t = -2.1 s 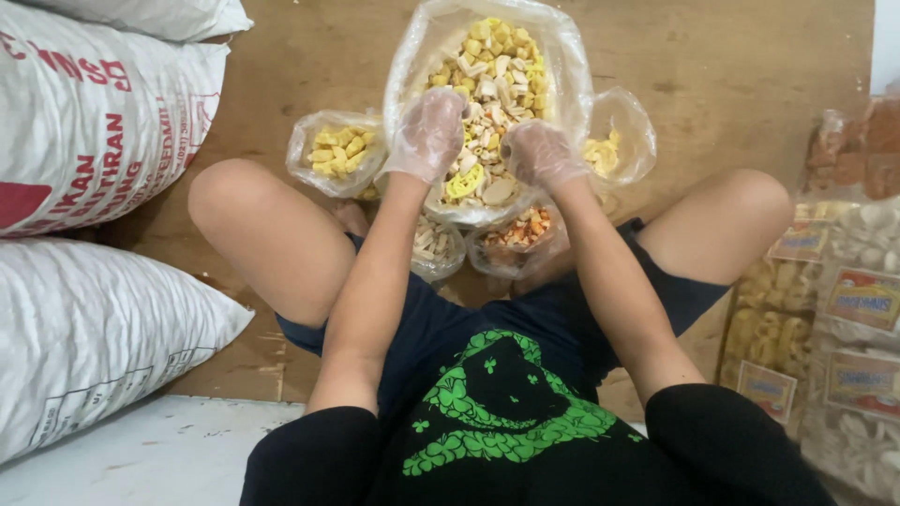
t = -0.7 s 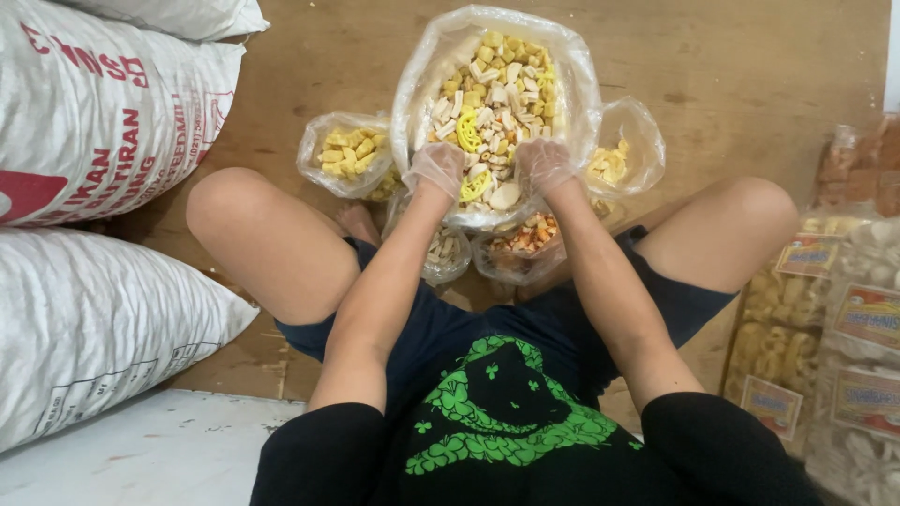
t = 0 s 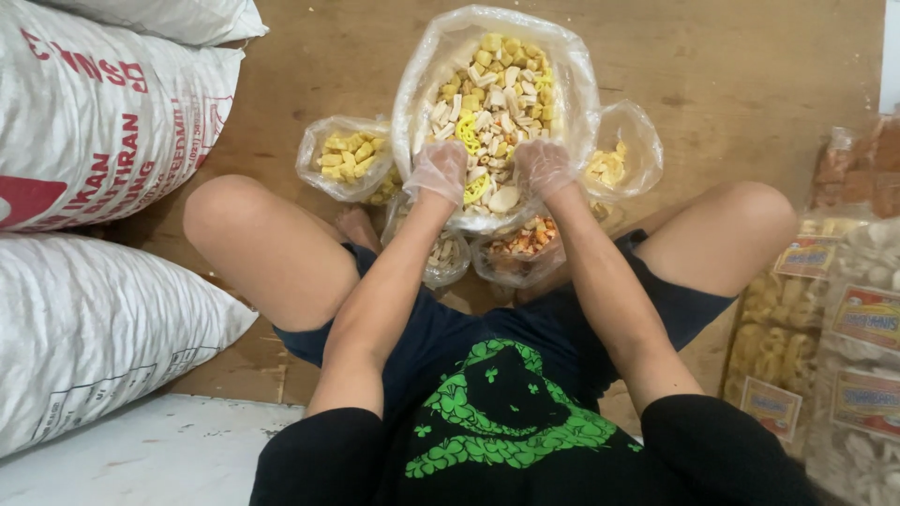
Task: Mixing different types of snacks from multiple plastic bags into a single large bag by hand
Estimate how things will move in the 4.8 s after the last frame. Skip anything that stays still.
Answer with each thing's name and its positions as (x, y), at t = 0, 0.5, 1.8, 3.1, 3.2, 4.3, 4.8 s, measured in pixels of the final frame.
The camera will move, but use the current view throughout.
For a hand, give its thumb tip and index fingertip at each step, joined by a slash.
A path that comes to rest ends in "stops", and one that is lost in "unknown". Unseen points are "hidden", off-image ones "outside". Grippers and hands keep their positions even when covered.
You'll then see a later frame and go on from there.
left hand: (448, 163)/(449, 170) (489, 179)/(494, 185) (550, 219)/(544, 216) (462, 172)/(459, 180) (460, 174)/(458, 183) (463, 164)/(459, 169) (455, 170)/(451, 179)
right hand: (525, 171)/(529, 170) (543, 166)/(541, 166) (566, 203)/(580, 208) (491, 156)/(489, 152) (489, 159)/(481, 158) (479, 161)/(483, 155) (494, 153)/(495, 154)

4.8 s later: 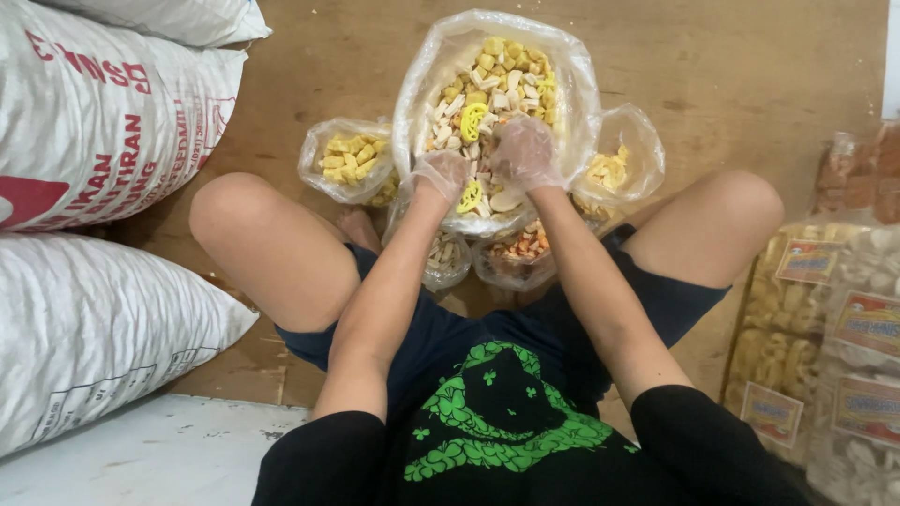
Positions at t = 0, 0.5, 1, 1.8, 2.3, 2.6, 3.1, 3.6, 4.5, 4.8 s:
left hand: (456, 174)/(452, 182) (457, 173)/(456, 179) (479, 170)/(473, 171) (519, 212)/(516, 213) (547, 220)/(542, 222) (544, 197)/(538, 200) (472, 153)/(472, 162) (468, 167)/(468, 170) (471, 164)/(465, 171) (477, 165)/(475, 171)
right hand: (495, 157)/(496, 158) (501, 145)/(501, 146) (504, 152)/(508, 147) (558, 202)/(564, 197) (568, 231)/(576, 221) (577, 211)/(582, 198) (507, 172)/(506, 170) (488, 170)/(482, 171) (495, 176)/(498, 183) (497, 166)/(497, 166)

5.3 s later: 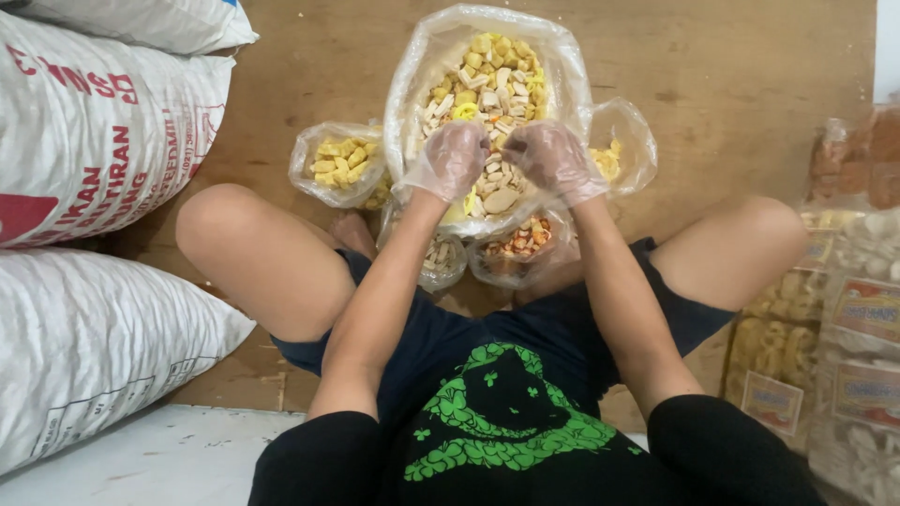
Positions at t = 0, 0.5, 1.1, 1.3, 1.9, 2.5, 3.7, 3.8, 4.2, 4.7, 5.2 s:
left hand: (485, 157)/(486, 165) (537, 199)/(532, 209) (549, 225)/(540, 227) (525, 204)/(520, 208) (467, 156)/(473, 160) (466, 167)/(468, 172) (479, 134)/(483, 126) (484, 134)/(488, 124) (502, 142)/(508, 130) (536, 186)/(542, 181) (550, 215)/(556, 213)
right hand: (503, 163)/(504, 159) (551, 202)/(551, 195) (554, 232)/(569, 225) (562, 202)/(567, 197) (515, 141)/(516, 138) (496, 126)/(497, 128) (486, 132)/(488, 127) (482, 131)/(486, 127) (498, 138)/(502, 133) (528, 180)/(533, 176) (547, 210)/(556, 206)

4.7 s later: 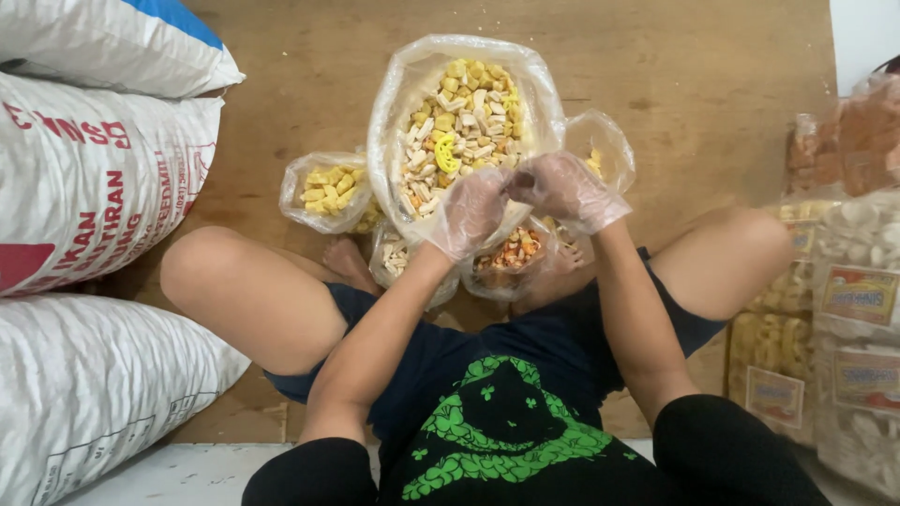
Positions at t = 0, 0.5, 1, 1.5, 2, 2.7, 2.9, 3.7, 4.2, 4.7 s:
yellow snack pieces: hidden hidden hidden hidden hidden hidden hidden (461, 123) (409, 126) (313, 133)
left hand: (515, 202)/(521, 197) (531, 229)/(537, 227) (533, 230)/(542, 225) (486, 174)/(492, 173) (438, 147)/(451, 149) (451, 184)/(451, 183) (462, 168)/(455, 172) (466, 141)/(460, 135) (403, 143)/(397, 144) (320, 152)/(310, 147)
right hand: (506, 198)/(511, 194) (527, 225)/(535, 221) (538, 221)/(543, 217) (521, 223)/(526, 217) (480, 176)/(479, 169) (484, 177)/(481, 172) (480, 161)/(479, 158) (463, 131)/(462, 123) (406, 135)/(405, 125) (311, 144)/(308, 131)

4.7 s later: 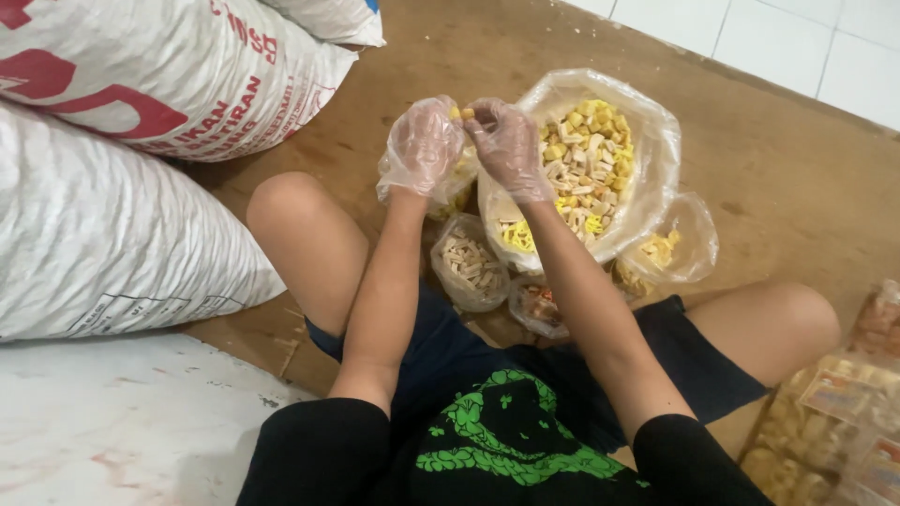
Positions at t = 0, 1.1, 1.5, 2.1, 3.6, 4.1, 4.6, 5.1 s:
yellow snack pieces: hidden hidden hidden hidden (591, 163) (587, 160) (574, 156) (514, 136)
left hand: (452, 133)/(446, 125) (464, 121)/(464, 113) (546, 131)/(549, 129) (528, 186)/(528, 195) (580, 172)/(588, 164) (573, 166)/(579, 163) (564, 176)/(562, 169) (498, 145)/(493, 142)
right hand: (463, 122)/(467, 110) (503, 109)/(504, 104) (588, 120)/(586, 115) (588, 197)/(575, 196) (588, 170)/(593, 163) (585, 164)/(589, 152) (574, 158)/(578, 148) (506, 144)/(514, 132)

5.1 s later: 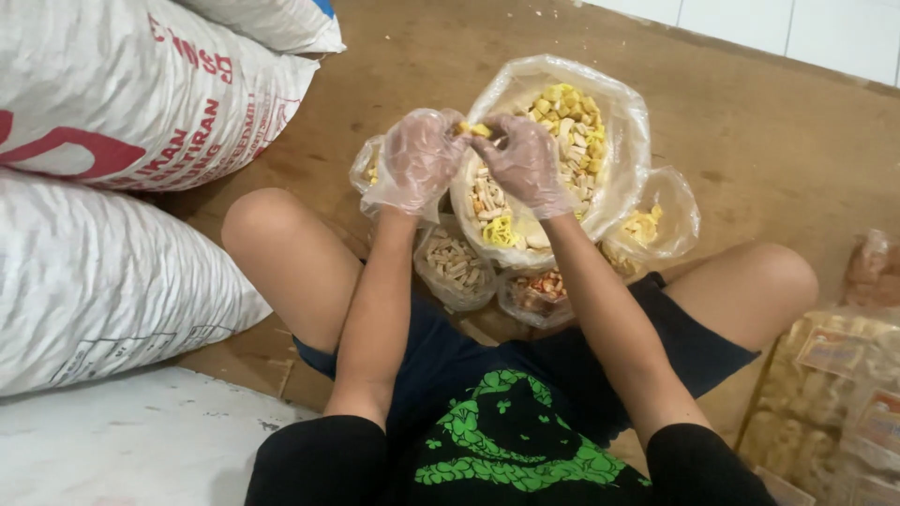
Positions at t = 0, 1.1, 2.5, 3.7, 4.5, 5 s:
small plastic bag of yellow snacks: (368, 169) (368, 169) (385, 174) (394, 170) stops
left hand: (459, 140)/(454, 138) (370, 141)/(362, 138) (334, 140)/(339, 137) (342, 148)/(354, 163) (427, 180)/(417, 179) (455, 227)/(439, 232)
right hand: (466, 139)/(474, 126) (394, 146)/(395, 127) (421, 173)/(433, 176) (408, 168)/(425, 174) (458, 265)/(471, 267) (490, 273)/(499, 264)

